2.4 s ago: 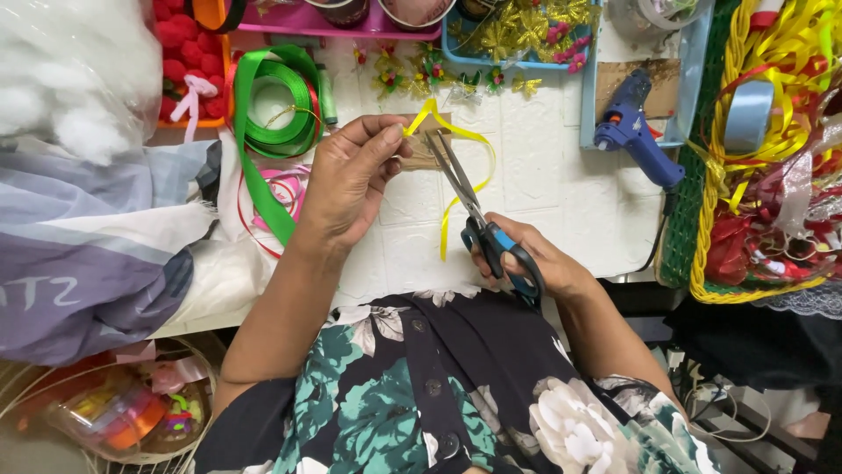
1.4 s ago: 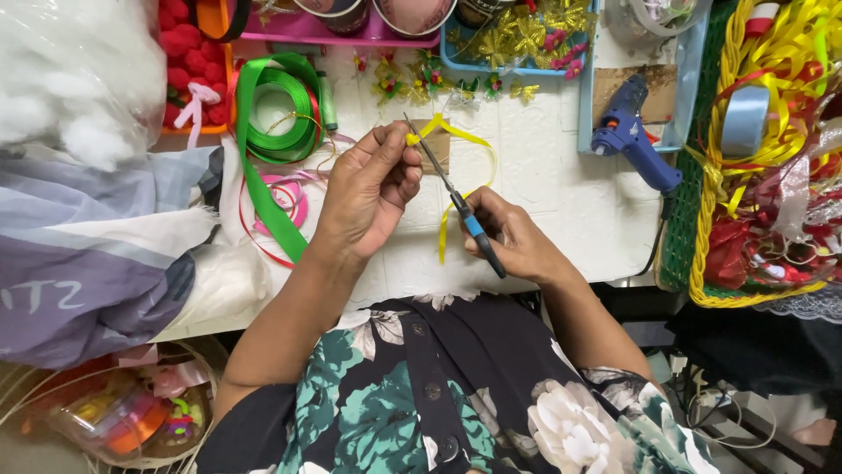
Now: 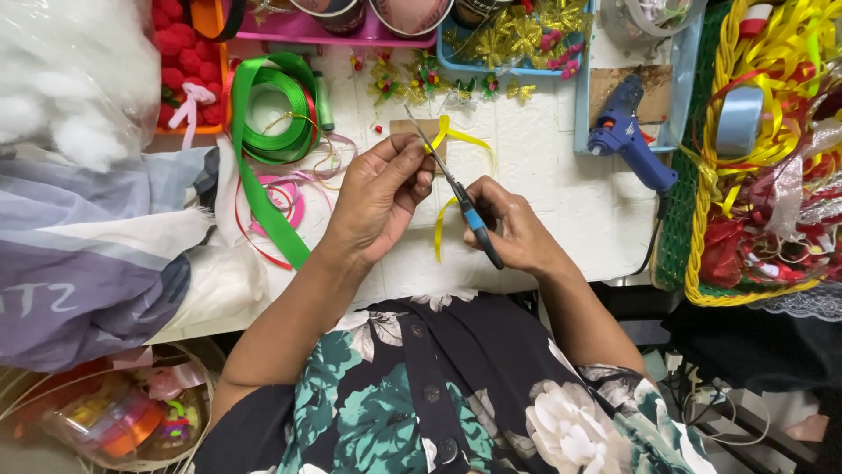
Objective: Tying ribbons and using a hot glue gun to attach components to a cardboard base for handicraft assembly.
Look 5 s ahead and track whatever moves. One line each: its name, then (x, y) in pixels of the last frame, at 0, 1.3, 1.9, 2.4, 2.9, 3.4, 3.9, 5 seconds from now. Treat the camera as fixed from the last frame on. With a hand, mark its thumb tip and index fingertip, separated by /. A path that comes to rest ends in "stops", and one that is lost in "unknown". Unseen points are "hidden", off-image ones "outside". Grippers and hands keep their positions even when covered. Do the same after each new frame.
blue and black scissors: (462, 198) (473, 194) (537, 112) (522, 109) stops
thin yellow ribbon strip: (491, 153) (436, 201) stops
tiny yellow ribbon flower: (426, 149) (428, 146) (420, 140) (422, 153) (429, 144) (409, 145) (389, 145) (430, 185)
needle with white thread: hidden hidden hidden hidden hidden hidden (429, 151) (453, 139)
left hand: (419, 148)/(422, 145) (417, 142)/(422, 143) (410, 138)/(409, 135) (416, 148)/(414, 144) (406, 145)/(410, 138) (421, 157)/(421, 149) (383, 138)/(383, 124) (424, 175)/(430, 134)
right hand: (458, 238)/(464, 212) (471, 231)/(471, 210) (547, 159)/(570, 139) (420, 172)/(413, 140) (436, 159)/(436, 167) (429, 166)/(429, 172) (468, 151)/(472, 164) (584, 188)/(569, 92)

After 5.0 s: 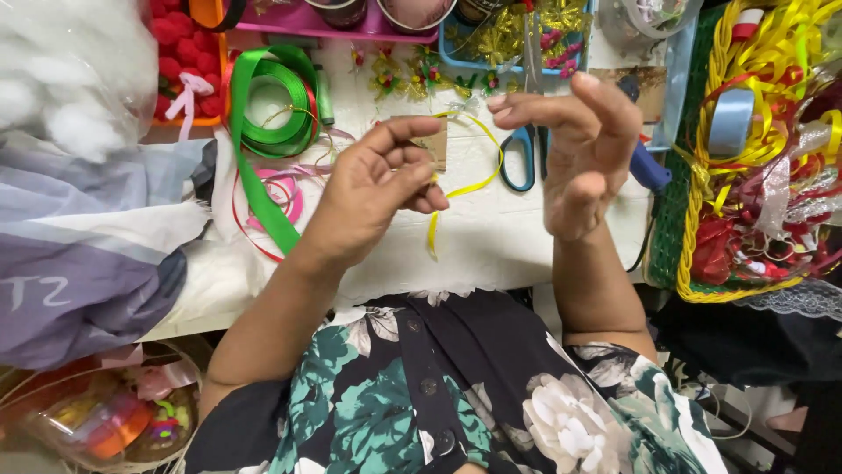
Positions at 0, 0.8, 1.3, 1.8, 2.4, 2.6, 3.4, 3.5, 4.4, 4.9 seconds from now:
tiny yellow ribbon flower: (434, 179) (446, 175) (432, 154) (422, 152) (425, 163) (428, 168) (432, 172) stops
needle with white thread: (460, 132) (459, 134) (456, 139) (433, 162) (436, 165) (437, 166) hidden hidden hidden hidden
left hand: (429, 168)/(434, 127) (449, 159)/(456, 157) (427, 145)/(435, 131) (415, 141)/(425, 132) (417, 147)/(428, 145) (420, 152)/(429, 151) (423, 160)/(434, 158) (423, 164)/(436, 159) stops
right hand: (592, 180)/(579, 86) (509, 183)/(498, 115) (504, 140)/(480, 138) (464, 155)/(442, 161) (452, 169)/(443, 169) stops

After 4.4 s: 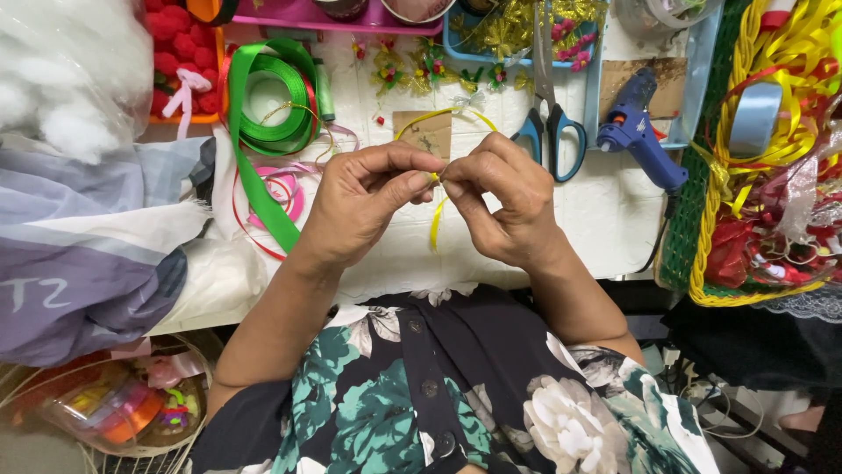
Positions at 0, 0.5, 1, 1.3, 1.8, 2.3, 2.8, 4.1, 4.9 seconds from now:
tiny yellow ribbon flower: (434, 176) (433, 176) (433, 176) (435, 180) (437, 190) (438, 200) (440, 197) (439, 182) (441, 178)
left hand: (426, 177)/(438, 162) (425, 173)/(436, 162) (425, 173)/(436, 161) (427, 176)/(439, 164) (429, 185)/(438, 174) (432, 194)/(443, 184) (437, 193)/(445, 179) (431, 179)/(440, 164) (435, 179)/(442, 161)
right hand: (447, 176)/(442, 181) (451, 173)/(446, 179) (452, 172)/(445, 177) (452, 172)/(446, 179) (453, 179)/(448, 190) (454, 184)/(449, 199) (450, 190)/(452, 197) (453, 183)/(448, 186) (451, 173)/(449, 166)

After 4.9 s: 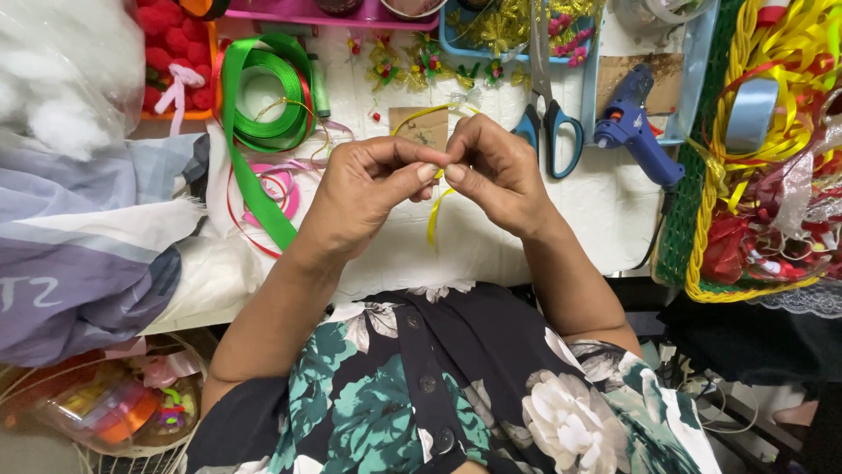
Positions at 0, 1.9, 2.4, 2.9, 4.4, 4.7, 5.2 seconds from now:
tiny yellow ribbon flower: (439, 172) (423, 168) (429, 174) (430, 186) (425, 178) (412, 168) (381, 160)
needle with white thread: hidden (622, 150) (628, 140) (620, 142) (449, 162) (495, 156) (586, 145)
left hand: (434, 173)/(441, 155) (420, 160)/(431, 149) (424, 166)/(437, 156) (423, 179)/(425, 145) (418, 180)/(428, 160) (408, 172)/(415, 148) (376, 149)/(379, 144)

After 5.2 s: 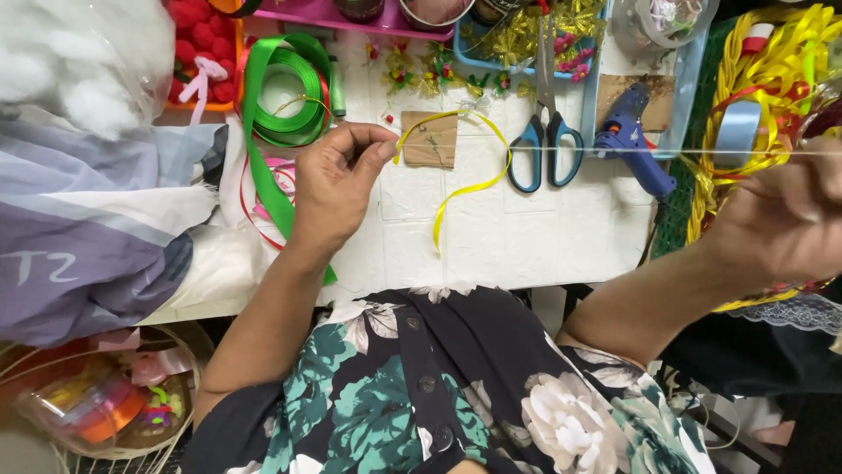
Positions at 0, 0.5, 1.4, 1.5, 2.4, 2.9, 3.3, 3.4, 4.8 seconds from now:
blue and black scissors: (546, 111) (546, 111) (555, 110) (556, 110) (585, 168) (485, 224) (475, 214) (474, 213) (553, 109)
tiny yellow ribbon flower: (396, 158) (401, 157) hidden hidden (424, 133) (430, 123) (431, 129) stops
needle with white thread: (592, 150) (594, 171) hidden hidden hidden hidden hidden hidden hidden
left hand: (392, 146)/(394, 143) (397, 145)/(399, 143) (431, 165)/(443, 149) (436, 162)/(448, 144) (421, 138)/(421, 119) (426, 126)/(426, 114) (426, 133)/(425, 123) (426, 132)/(425, 122) (431, 138)/(428, 123)

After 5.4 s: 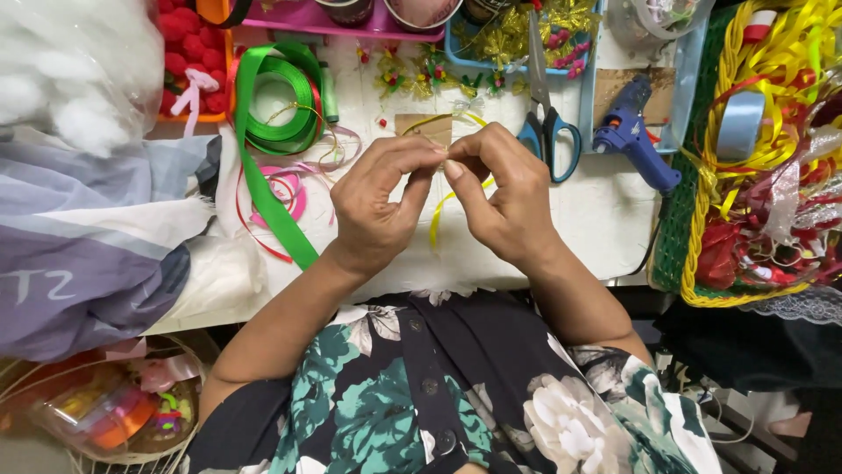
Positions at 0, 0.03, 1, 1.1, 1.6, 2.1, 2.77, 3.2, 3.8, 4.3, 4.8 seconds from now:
blue hot glue gun: (630, 133) (630, 133) (630, 133) (630, 133) (634, 124) (719, 117) (655, 132) (566, 154) (511, 162) stops
tiny yellow ribbon flower: hidden hidden (446, 152) (434, 148) (429, 144) (426, 145) (428, 146) (441, 135) (433, 134) stops
left hand: (436, 160)/(444, 153) (436, 160)/(445, 153) (439, 156)/(440, 145) (427, 151)/(427, 141) (423, 150)/(422, 139) (422, 152)/(419, 140) (424, 149)/(424, 138) (431, 138)/(430, 130) (422, 136)/(422, 135) stops
right hand: (452, 160)/(447, 158) (452, 159)/(447, 158) (484, 160)/(477, 158) (558, 159)/(550, 150) (646, 169)/(671, 121) (704, 179)/(696, 139) (647, 182)/(643, 158) (563, 199)/(562, 183) (511, 193)/(513, 193) (511, 190)/(515, 194) (509, 188)/(512, 187)

